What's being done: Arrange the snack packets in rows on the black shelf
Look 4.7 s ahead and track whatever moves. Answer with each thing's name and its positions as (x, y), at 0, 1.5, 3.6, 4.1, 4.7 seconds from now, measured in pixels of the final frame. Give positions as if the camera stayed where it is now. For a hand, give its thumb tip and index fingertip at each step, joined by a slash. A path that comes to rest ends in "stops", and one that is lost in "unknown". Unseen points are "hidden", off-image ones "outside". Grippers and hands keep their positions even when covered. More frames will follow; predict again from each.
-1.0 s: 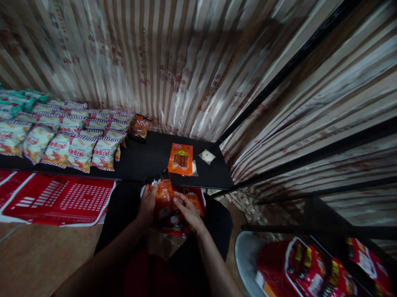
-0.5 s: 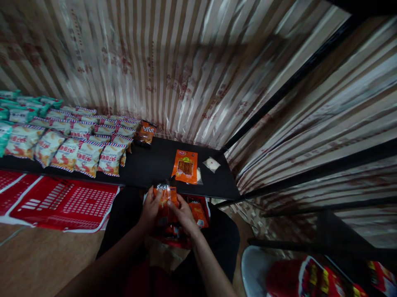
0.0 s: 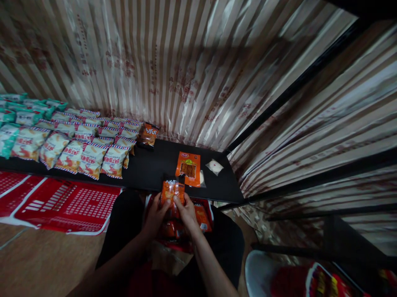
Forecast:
small orange and black snack packet: (173, 195) (169, 189) (162, 185) (159, 184) (160, 178)
right hand: (175, 196)/(175, 192) (171, 200)/(176, 189) (156, 214)/(155, 202) (168, 195)/(170, 188) (163, 187)/(162, 186)

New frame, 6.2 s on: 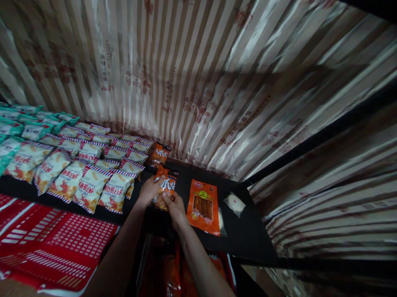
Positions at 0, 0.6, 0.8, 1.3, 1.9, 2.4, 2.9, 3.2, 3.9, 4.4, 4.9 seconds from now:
small orange and black snack packet: (165, 187) (165, 177) (166, 175) (164, 173) (163, 164) (161, 164) (157, 163) stops
left hand: (165, 177)/(162, 181) (160, 177)/(157, 176) (161, 177)/(158, 176) (159, 176)/(157, 175) (162, 176)/(163, 171) (160, 180)/(161, 171) (158, 178)/(158, 171) stops
right hand: (163, 192)/(164, 190) (163, 182)/(166, 181) (165, 179)/(167, 178) (162, 180)/(164, 178) (163, 173)/(165, 172) (159, 172)/(161, 172) unknown

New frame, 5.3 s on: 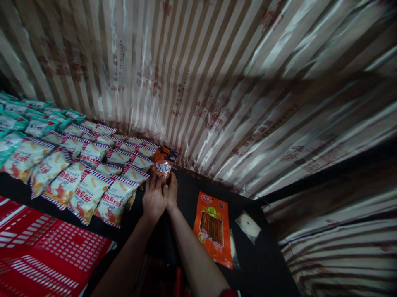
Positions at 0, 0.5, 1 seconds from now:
left hand: (164, 186)/(162, 178) (170, 198)/(173, 193) (174, 240)/(181, 231)
right hand: (164, 181)/(170, 172) (172, 194)/(171, 185) (176, 232)/(170, 219)

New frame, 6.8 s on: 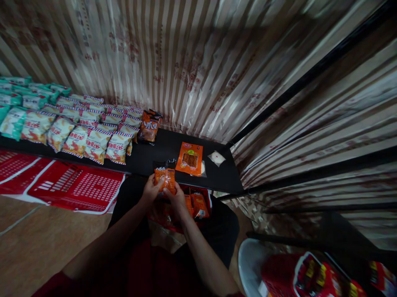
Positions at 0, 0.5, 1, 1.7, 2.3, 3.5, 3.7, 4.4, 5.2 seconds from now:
small orange and black snack packet: (164, 181) (161, 179) (162, 177) (165, 173) (163, 173) (157, 174) (157, 174) (156, 166) (156, 156)
left hand: (164, 177)/(160, 174) (153, 174)/(155, 170) unknown
right hand: (164, 189)/(167, 179) (164, 187)/(166, 176) (163, 186)/(167, 175) (163, 186)/(168, 174) (160, 186)/(166, 171) (165, 178)/(168, 172) (163, 176)/(164, 173) (158, 173)/(161, 170) (156, 161)/(160, 159)

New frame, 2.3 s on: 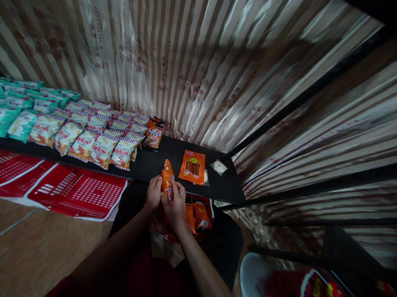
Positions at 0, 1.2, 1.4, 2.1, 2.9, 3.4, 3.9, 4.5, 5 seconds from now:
small orange and black snack packet: (167, 181) (161, 181) (161, 181) (160, 173) (160, 162) (157, 154) (156, 147) (155, 142) (153, 141)
left hand: (159, 178)/(164, 178) (164, 179)/(163, 180) (164, 178)/(163, 179) (164, 174)/(161, 173) (156, 173)/(152, 167) (153, 165)/(149, 159) (153, 162)/(148, 153) (153, 164)/(151, 153) (151, 161)/(149, 150)
right hand: (164, 194)/(171, 179) (169, 186)/(172, 179) (168, 184)/(168, 181) (163, 180)/(166, 177) (160, 168)/(164, 166) (157, 162)/(162, 159) (155, 156)/(161, 154) (154, 151)/(161, 148) (151, 148)/(159, 146)

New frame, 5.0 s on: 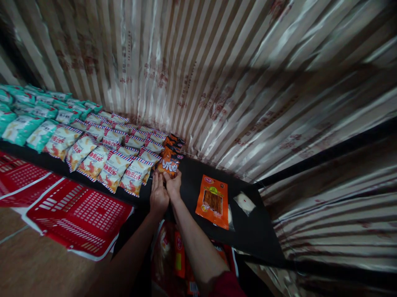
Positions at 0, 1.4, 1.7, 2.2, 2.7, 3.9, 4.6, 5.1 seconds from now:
left hand: (163, 188)/(162, 174) (164, 185)/(163, 173) (164, 186)/(163, 174) (164, 186)/(165, 173) (166, 187)/(166, 174) (182, 212)/(189, 205) unknown
right hand: (166, 172)/(174, 169) (167, 171)/(171, 165) (166, 171)/(170, 165) (168, 172)/(173, 167) (170, 169)/(173, 163) (190, 204)/(187, 197) (209, 273)/(206, 257) (203, 269)/(205, 251)

